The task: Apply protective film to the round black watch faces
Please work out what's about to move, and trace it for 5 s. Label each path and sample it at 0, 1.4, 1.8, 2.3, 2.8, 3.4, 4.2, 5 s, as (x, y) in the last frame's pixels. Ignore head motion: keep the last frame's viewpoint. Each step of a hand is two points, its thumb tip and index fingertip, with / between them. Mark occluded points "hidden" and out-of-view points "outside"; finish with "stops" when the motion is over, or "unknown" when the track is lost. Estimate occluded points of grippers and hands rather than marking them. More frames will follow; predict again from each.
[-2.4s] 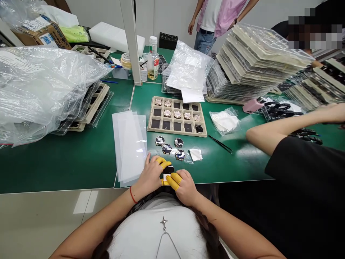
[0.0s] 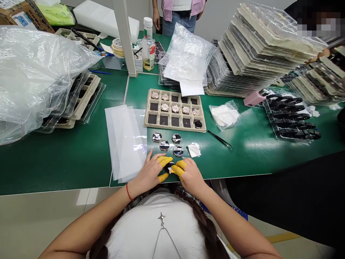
round black watch face: (169, 168) (171, 169) (170, 169) (170, 168) (158, 128) (155, 107) stops
round black watch face: (176, 139) (176, 139) (176, 139) (176, 139) (176, 139) (177, 138) (172, 173) (172, 174)
small white and yellow scraper card: (172, 169) (176, 173) (174, 169) (173, 165) (191, 166) (204, 152) (200, 160) (181, 169)
left hand: (166, 172)/(173, 160) (171, 175)/(174, 163) (170, 174)/(173, 157) (170, 175)/(173, 155) (162, 133)/(162, 116) (175, 143)/(185, 134) (171, 180)/(177, 162) (172, 180)/(175, 162)
right hand: (178, 170)/(172, 170) (182, 172)/(174, 173) (177, 170)/(174, 169) (175, 165)/(173, 165) (193, 164)/(189, 160) (201, 148)/(200, 142) (199, 159)/(195, 157) (184, 167)/(184, 173)

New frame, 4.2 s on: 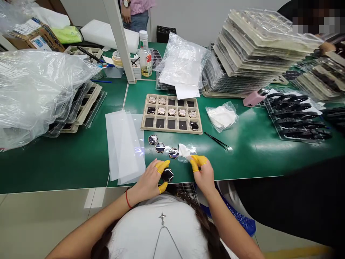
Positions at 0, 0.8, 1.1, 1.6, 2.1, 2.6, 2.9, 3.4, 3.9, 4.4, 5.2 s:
small white and yellow scraper card: (194, 161) (175, 171) (167, 172) (168, 166) (167, 168) (167, 173) (166, 186) (172, 178) (178, 178) (173, 177) (169, 172)
right hand: (192, 161)/(189, 158) (178, 169)/(178, 175) (170, 171)/(170, 174) (170, 165)/(167, 166) (169, 169)/(166, 169) (172, 171)/(165, 171) (171, 186)/(165, 186) (179, 175)/(168, 174) (181, 178)/(177, 177) (179, 173)/(178, 176) (170, 171)/(174, 175)

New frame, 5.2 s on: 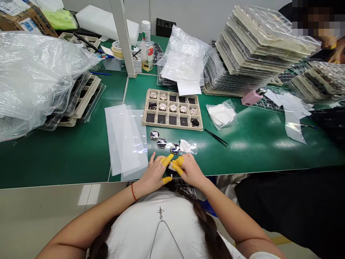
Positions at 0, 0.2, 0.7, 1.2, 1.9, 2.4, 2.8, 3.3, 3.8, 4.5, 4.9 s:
round black watch face: (171, 171) (172, 170) (177, 153) (183, 156) (151, 116) stops
round black watch face: (155, 135) (155, 135) (155, 135) (155, 135) (155, 135) (153, 135) (170, 167) stops
small white and yellow scraper card: (173, 166) (174, 162) (198, 152) (210, 149) (202, 150) (201, 152) (187, 162) (179, 160) (174, 159) (166, 165) (170, 164)
left hand: (171, 177)/(175, 158) (170, 177)/(175, 159) (177, 158)/(184, 135) (182, 158)/(193, 136) (152, 118)/(155, 108) (153, 138)/(157, 123) (170, 174)/(174, 157) (169, 173)/(171, 156) (169, 173)/(172, 155) (168, 173)/(171, 158) (169, 174)/(174, 160)
right hand: (173, 166)/(177, 170) (174, 161)/(176, 164) (192, 155)/(191, 146) (186, 149)/(185, 144) (197, 153)/(199, 145) (198, 153)/(201, 157) (189, 160)/(187, 158) (181, 159)/(181, 163) (176, 157)/(175, 159) (167, 162)/(169, 164) (173, 164)/(168, 163)

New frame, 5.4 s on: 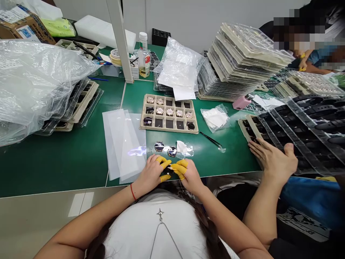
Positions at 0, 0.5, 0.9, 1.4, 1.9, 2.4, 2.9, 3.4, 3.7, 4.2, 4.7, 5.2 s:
small white and yellow scraper card: (172, 168) (178, 171) (178, 164) (171, 165) (168, 162) (168, 162) (169, 162) (197, 157) (199, 155) stops
small white wiping cloth: (182, 147) (182, 147) (182, 147) (182, 147) (182, 147) (182, 147) (182, 147) (182, 147) (180, 145) (171, 170) (173, 174) (187, 162)
left hand: (169, 176)/(171, 163) (170, 176)/(171, 163) (169, 176)/(169, 163) (167, 175)/(169, 158) (168, 176)/(170, 156) (168, 176)/(169, 155) (168, 177)/(170, 162) (168, 176)/(171, 158) (167, 175)/(170, 154) (167, 175)/(170, 156) (167, 175)/(170, 160) (168, 176)/(172, 156)
right hand: (176, 170)/(169, 168) (178, 172)/(174, 171) (180, 163)/(178, 167) (174, 165)/(172, 166) (168, 163)/(166, 165) (171, 163)/(170, 165) (172, 164)/(167, 164) (198, 155)/(199, 152) (182, 145)/(181, 142) (169, 170)/(166, 168) (171, 171)/(168, 170) (197, 164)/(195, 161)

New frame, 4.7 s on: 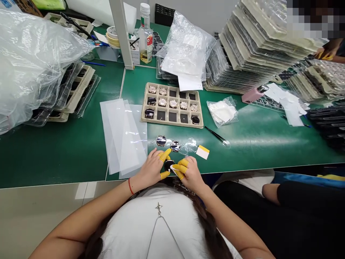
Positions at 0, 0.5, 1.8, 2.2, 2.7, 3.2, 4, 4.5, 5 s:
round black watch face: (169, 166) (169, 165) (161, 115) stops
round black watch face: (161, 140) (161, 140) (159, 148) (164, 165) (164, 165) (163, 165) (164, 166) (164, 167) (167, 168)
small white and yellow scraper card: (203, 152) (203, 152) (203, 154) (177, 160) (173, 159) (165, 163) (162, 165) (163, 162) (167, 171)
small white wiping cloth: (175, 170) (191, 159) (192, 138) stops
left hand: (168, 171)/(172, 156) (170, 172)/(175, 152) (160, 153)/(164, 136) (162, 169)/(164, 151) (162, 171)/(163, 153) (162, 171)/(164, 154) (161, 171)/(167, 150) (166, 172)/(165, 162) (167, 172)/(168, 160)
right hand: (173, 166)/(169, 166) (201, 161)/(199, 158) (202, 155)/(206, 150) (183, 160)/(180, 160) (175, 158)/(178, 166) (168, 160)/(172, 166) (163, 162)/(167, 163) (169, 162)/(164, 162) (173, 171)/(165, 169)

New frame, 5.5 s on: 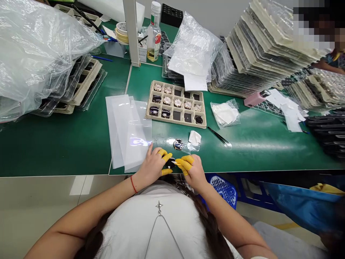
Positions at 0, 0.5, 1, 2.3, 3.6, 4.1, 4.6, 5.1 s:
round black watch face: (170, 164) (169, 164) (169, 164) (165, 162) (178, 114) stops
round black watch face: (178, 145) (178, 145) (178, 145) (178, 145) (177, 145) (172, 143) (172, 163) (172, 164)
small white and yellow scraper card: (178, 163) (174, 164) (178, 162) (211, 142) (210, 142) (211, 144) (184, 160) (181, 159)
small white wiping cloth: (195, 138) (195, 138) (195, 138) (165, 165) (196, 153) stops
left hand: (171, 169)/(172, 157) (170, 169)/(170, 158) (170, 169)/(170, 157) (164, 167)/(170, 150) (177, 149)/(188, 137) (174, 147)/(180, 134) (170, 169)/(175, 151) (170, 169)/(174, 154)
right hand: (181, 166)/(173, 164) (179, 162)/(179, 166) (179, 160)/(178, 163) (168, 169)/(162, 167) (207, 145)/(211, 137) (209, 146)/(206, 143) (187, 160)/(184, 158) (182, 159)/(179, 161)

